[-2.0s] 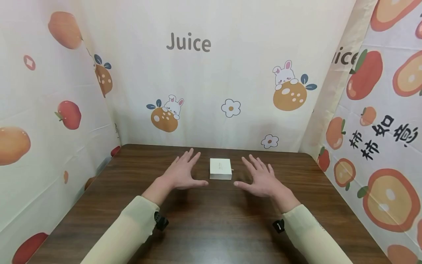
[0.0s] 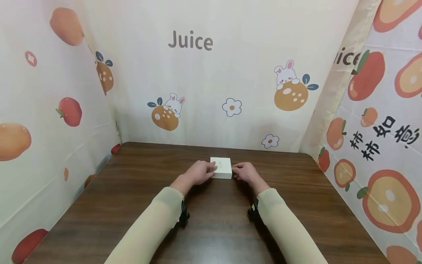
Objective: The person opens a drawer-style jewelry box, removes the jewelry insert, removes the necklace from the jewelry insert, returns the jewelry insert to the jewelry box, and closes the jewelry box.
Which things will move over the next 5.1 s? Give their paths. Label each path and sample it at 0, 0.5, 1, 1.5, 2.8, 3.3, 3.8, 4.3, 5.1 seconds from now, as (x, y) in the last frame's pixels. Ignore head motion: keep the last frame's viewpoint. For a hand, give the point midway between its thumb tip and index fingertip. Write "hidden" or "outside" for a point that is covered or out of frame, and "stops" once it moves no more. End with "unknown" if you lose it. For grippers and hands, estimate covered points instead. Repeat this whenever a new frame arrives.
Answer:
right hand: (232, 170) (233, 171) (234, 172) (236, 172) (238, 171) (239, 172) (241, 172) (245, 173) (246, 173)

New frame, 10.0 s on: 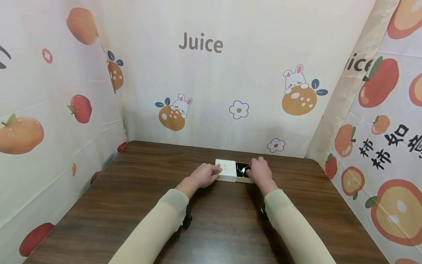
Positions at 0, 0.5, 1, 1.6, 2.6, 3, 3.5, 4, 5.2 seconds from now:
black jewelry insert: (243, 170) (243, 170) (243, 170) (242, 170) (244, 169) (244, 168) (251, 160) (248, 153) (233, 150)
thin chain necklace: (243, 170) (243, 171) (243, 171) (243, 170) (243, 170) (244, 168) (250, 159) (248, 153) (233, 152)
right hand: (251, 170) (251, 168) (251, 171) (251, 170) (251, 170) (253, 168) (259, 159) (257, 152) (242, 150)

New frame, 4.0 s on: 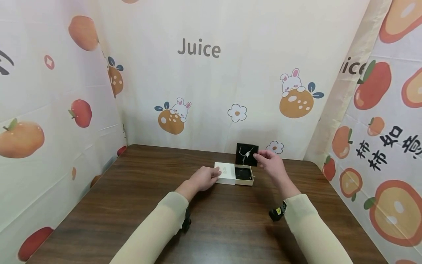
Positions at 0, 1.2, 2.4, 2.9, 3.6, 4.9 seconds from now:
black jewelry insert: (247, 155) (231, 152) (230, 155) (233, 155) (233, 156) (230, 158)
thin chain necklace: (247, 155) (231, 154) (229, 155) (232, 155) (233, 148) (219, 130)
right hand: (256, 154) (240, 152) (236, 155) (236, 155) (237, 155) (239, 158)

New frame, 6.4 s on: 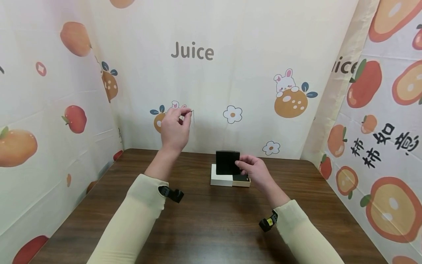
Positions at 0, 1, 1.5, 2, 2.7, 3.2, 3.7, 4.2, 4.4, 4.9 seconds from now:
thin chain necklace: (193, 120) (193, 133) (189, 139) (182, 145) (176, 158) (178, 171) (180, 175) stops
left hand: (190, 111) (192, 126) (188, 131) (179, 135) (173, 145) (174, 153) (176, 168) (177, 176) stops

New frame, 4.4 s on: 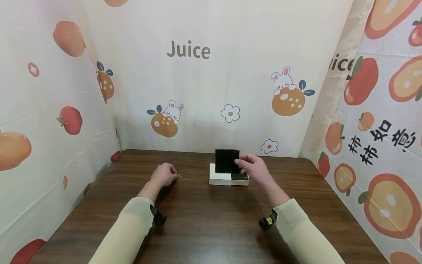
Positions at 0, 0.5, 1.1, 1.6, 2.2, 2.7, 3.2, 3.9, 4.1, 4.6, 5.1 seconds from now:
black jewelry insert: (228, 161) (228, 161) (228, 160) (228, 160) (229, 160) (231, 158) (235, 158) (239, 163) (240, 165) (241, 169) (240, 171)
left hand: (175, 177) (174, 177) (187, 169) (208, 175) (214, 179) stops
right hand: (236, 161) (237, 161) (238, 160) (237, 160) (238, 161) (240, 158) (244, 158) (247, 161) (248, 163) (251, 170) (250, 169)

